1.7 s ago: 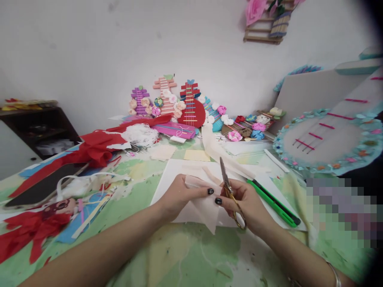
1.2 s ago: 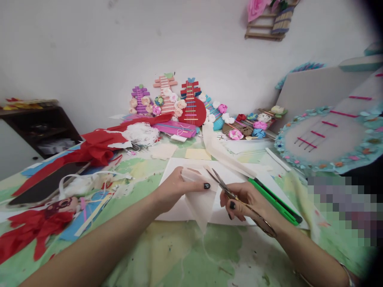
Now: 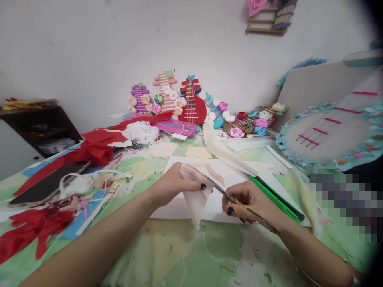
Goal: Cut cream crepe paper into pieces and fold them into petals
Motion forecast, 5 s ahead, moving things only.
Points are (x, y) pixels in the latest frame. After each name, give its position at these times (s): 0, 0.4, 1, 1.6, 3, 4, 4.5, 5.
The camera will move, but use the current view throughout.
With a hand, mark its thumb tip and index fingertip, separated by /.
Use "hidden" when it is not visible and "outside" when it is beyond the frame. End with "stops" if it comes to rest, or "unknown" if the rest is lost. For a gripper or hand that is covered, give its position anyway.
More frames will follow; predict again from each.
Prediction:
cream crepe paper piece: (197, 197) (197, 197) (196, 197) (197, 197) (202, 204) (204, 201) (207, 206) (206, 206)
left hand: (208, 187)/(211, 188) (208, 187)/(211, 187) (207, 187)/(211, 186) (209, 185)/(211, 184) (212, 196)/(215, 188) (212, 189)/(216, 194) (214, 200)/(219, 197) (214, 200)/(218, 198)
right hand: (223, 211)/(227, 214) (222, 214)/(228, 214) (220, 213)/(227, 214) (223, 203)/(230, 207) (218, 213)/(232, 216) (222, 209)/(231, 212) (219, 215)/(232, 216) (217, 216)/(236, 215)

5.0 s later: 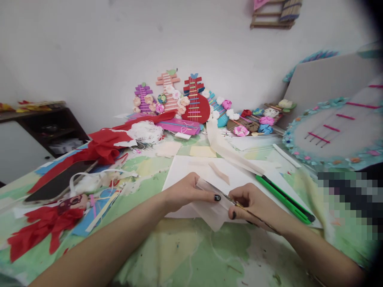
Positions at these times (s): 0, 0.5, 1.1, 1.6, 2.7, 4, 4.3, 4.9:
gold-handled scissors: (242, 208) (242, 204) (244, 192) (245, 193) (239, 207) (240, 200) (239, 206) (239, 207)
cream crepe paper piece: (212, 206) (212, 204) (208, 199) (214, 196) (215, 209) stops
left hand: (220, 200)/(224, 197) (220, 197)/(224, 197) (216, 182)/(216, 188) (212, 175)/(213, 181) (219, 187)/(218, 195) stops
right hand: (223, 216)/(243, 215) (224, 213)/(238, 215) (225, 194)/(232, 201) (232, 187)/(229, 201) (228, 212)/(231, 216) (226, 207)/(234, 212) (227, 210)/(233, 214) (227, 209)/(238, 213)

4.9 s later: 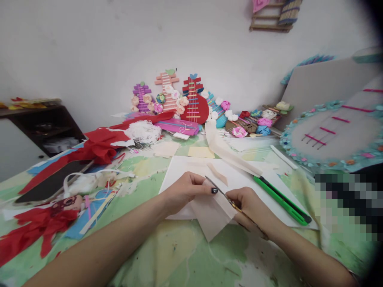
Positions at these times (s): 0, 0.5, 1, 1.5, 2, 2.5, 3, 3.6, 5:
gold-handled scissors: (237, 208) (244, 195) (240, 197) (240, 203) (238, 205) (238, 205) (241, 201) (244, 201) (241, 203)
cream crepe paper piece: (212, 211) (208, 196) (209, 205) (206, 201) (205, 203) (206, 203) (205, 203) (203, 196) (202, 199)
left hand: (217, 191)/(215, 197) (212, 178)/(209, 183) (218, 194)/(217, 191) (213, 190)/(215, 188) (213, 191)/(215, 189) (213, 190)/(214, 191) (213, 190)/(214, 190) (211, 181)/(211, 182) (211, 185)/(210, 185)
right hand: (225, 211)/(236, 214) (228, 191)/(226, 200) (223, 198)/(226, 204) (225, 208)/(236, 214) (226, 208)/(241, 215) (225, 210)/(239, 216) (223, 206)/(239, 213) (225, 206)/(238, 213) (223, 208)/(240, 214)

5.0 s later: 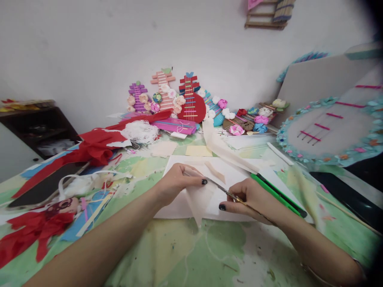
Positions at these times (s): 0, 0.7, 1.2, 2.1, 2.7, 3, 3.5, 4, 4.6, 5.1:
cream crepe paper piece: (199, 197) (198, 190) (198, 190) (197, 191) (200, 197) (203, 202) (203, 204) (204, 205) (205, 205) (204, 198)
left hand: (208, 183)/(208, 183) (204, 175)/(201, 175) (204, 175)/(201, 175) (204, 176)/(202, 177) (208, 184)/(208, 184) (211, 191)/(212, 190) (210, 193)/(214, 191) (211, 195)/(216, 192) (212, 195)/(214, 194) (213, 184)/(211, 187)
right hand: (220, 206)/(237, 211) (223, 204)/(239, 208) (222, 205)/(240, 208) (221, 206)/(240, 209) (222, 207)/(234, 207) (219, 212)/(232, 213) (217, 212)/(233, 213) (215, 212)/(235, 214) (214, 216)/(232, 215) (217, 199)/(224, 201)

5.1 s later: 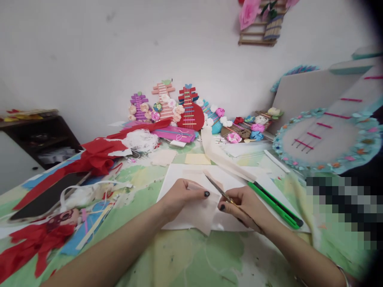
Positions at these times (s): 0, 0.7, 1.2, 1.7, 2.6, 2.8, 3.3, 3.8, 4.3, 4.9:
cream crepe paper piece: (201, 209) (202, 192) (208, 225) (206, 210) (196, 200) stops
left hand: (209, 195)/(208, 197) (194, 174)/(192, 172) (220, 214)/(221, 192) unknown
right hand: (214, 209)/(221, 211) (222, 198)/(222, 197) (219, 209)/(222, 213) (221, 204)/(219, 205) (217, 213)/(225, 216) (217, 213)/(225, 217) (216, 213)/(227, 219) (216, 213)/(229, 220) (216, 214)/(232, 220) (214, 214)/(233, 219)

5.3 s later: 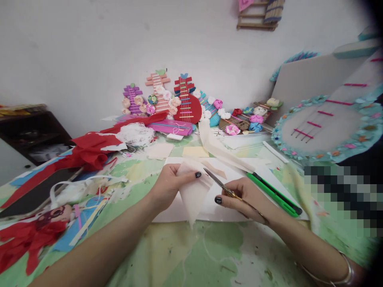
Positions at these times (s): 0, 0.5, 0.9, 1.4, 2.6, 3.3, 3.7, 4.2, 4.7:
gold-handled scissors: (236, 196) (233, 201) (232, 201) (232, 202) (231, 204) (230, 204) (231, 199) (235, 188) (235, 196)
cream crepe paper piece: (194, 191) (199, 199) (199, 201) (199, 201) (201, 207) (202, 211) (202, 210) (200, 200) (198, 196)
left hand: (201, 175)/(200, 177) (207, 182)/(206, 183) (209, 184)/(207, 185) (209, 185)/(208, 185) (212, 192)/(212, 192) (214, 195)/(212, 198) (213, 192)/(212, 195) (209, 182)/(210, 183) (205, 179)/(208, 179)
right hand: (215, 200)/(232, 208) (213, 207)/(228, 210) (213, 209)/(228, 211) (212, 206)/(226, 211) (211, 210)/(229, 211) (209, 213)/(234, 209) (210, 208)/(233, 208) (217, 188)/(219, 193) (214, 201)/(216, 203)

